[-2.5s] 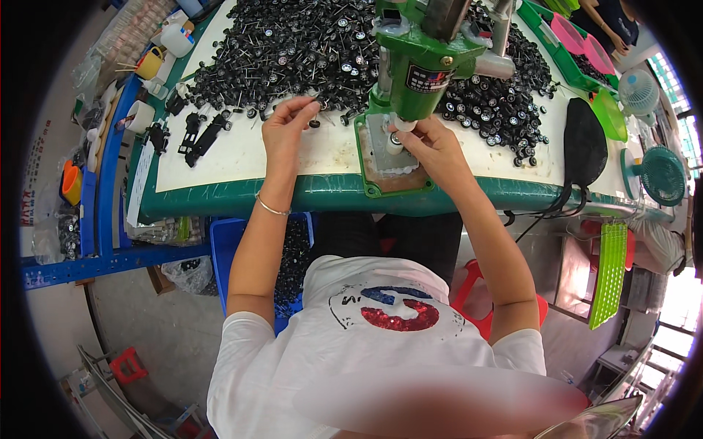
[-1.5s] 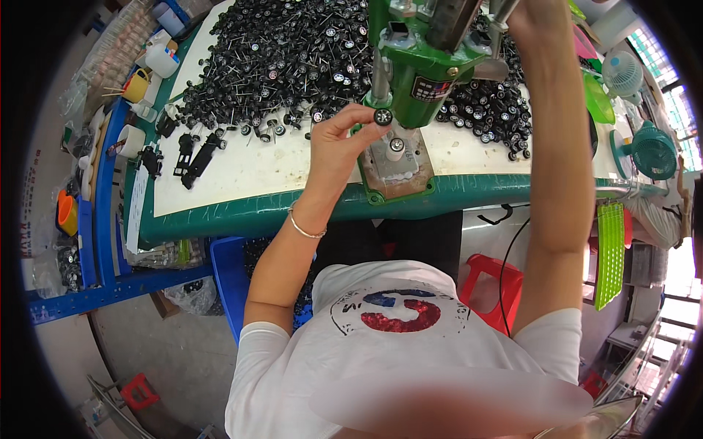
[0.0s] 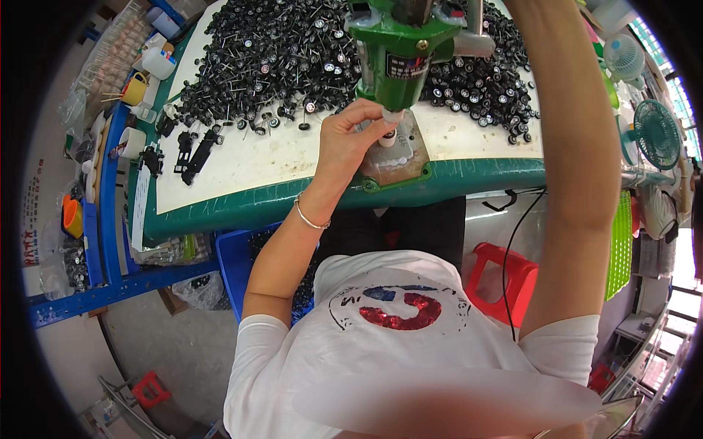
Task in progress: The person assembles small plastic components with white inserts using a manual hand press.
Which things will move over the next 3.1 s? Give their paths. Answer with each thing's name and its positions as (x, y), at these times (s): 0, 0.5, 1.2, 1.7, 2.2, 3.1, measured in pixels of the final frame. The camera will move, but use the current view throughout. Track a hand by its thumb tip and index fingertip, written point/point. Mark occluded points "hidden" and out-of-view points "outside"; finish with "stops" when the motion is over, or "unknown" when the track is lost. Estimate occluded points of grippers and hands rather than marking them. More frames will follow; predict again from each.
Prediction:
metal press lever: (476, 13) (484, 18) (505, 33) outside outside outside
black wheel with metal axle: hidden hidden hidden (307, 120) (301, 137) (295, 127)
left hand: (393, 125)/(395, 117) (393, 129)/(392, 126) (390, 137)/(390, 124) (324, 125)/(324, 121) (316, 133)/(312, 123) (315, 119)/(315, 122)

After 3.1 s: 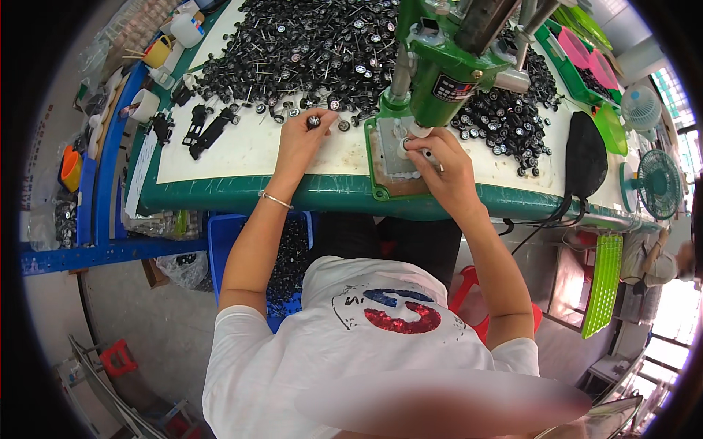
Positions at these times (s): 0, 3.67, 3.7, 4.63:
metal press lever: (540, 15) (529, 36) (526, 34) (523, 24)
black wheel with metal axle: (314, 122) (374, 132) (364, 129) hidden
black wheel with metal axle: (334, 105) (400, 118) (390, 115) hidden
small black wheel: (408, 144) (404, 141) (395, 137) hidden
left hand: (335, 117)/(334, 120) (400, 128)/(400, 125) (393, 123)/(393, 120) (325, 96)/(325, 85)

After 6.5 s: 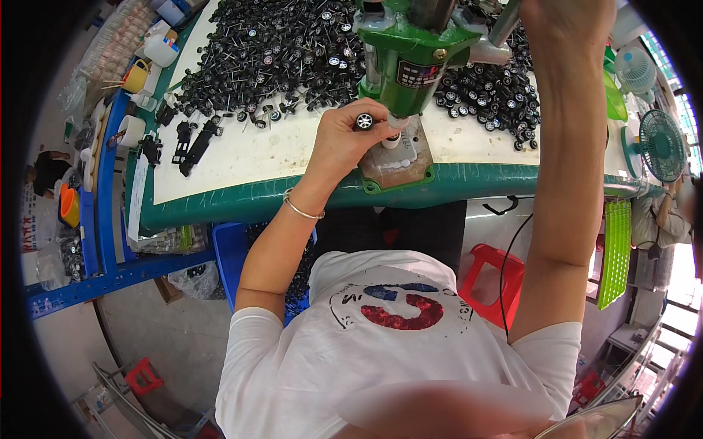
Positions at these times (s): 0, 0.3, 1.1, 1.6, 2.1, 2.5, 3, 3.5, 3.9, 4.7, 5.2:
metal press lever: (508, 4) (524, 34) outside outside outside outside outside outside (510, 13) (521, 48) outside
black wheel with metal axle: hidden hidden hidden (324, 117) (328, 111) (344, 110) (393, 121) hidden hidden hidden hidden
small black wheel: hidden hidden hidden hidden hidden (405, 127) (399, 131) (394, 136) (393, 135) hidden hidden
left hand: (394, 131)/(387, 127) (394, 133)/(388, 128) (354, 103)/(352, 98) (341, 121)/(338, 111) (326, 107)/(324, 110) (343, 123)/(350, 108) (388, 133)/(389, 126) (399, 126)/(398, 118) (397, 127)/(395, 122) (395, 130)/(392, 119) (392, 128)/(390, 106)

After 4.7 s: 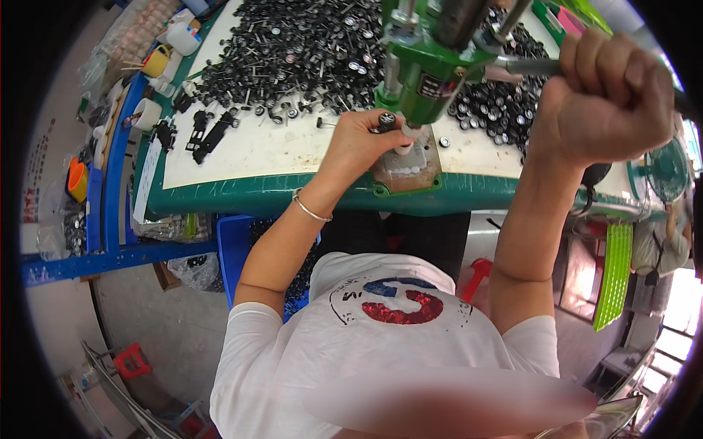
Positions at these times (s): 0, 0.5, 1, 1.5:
metal press lever: (532, 67) (504, 6) (522, 2) (522, 2)
left hand: (409, 137)/(407, 126) (407, 135)/(407, 114) (319, 119)/(318, 121) (328, 128)/(322, 116)

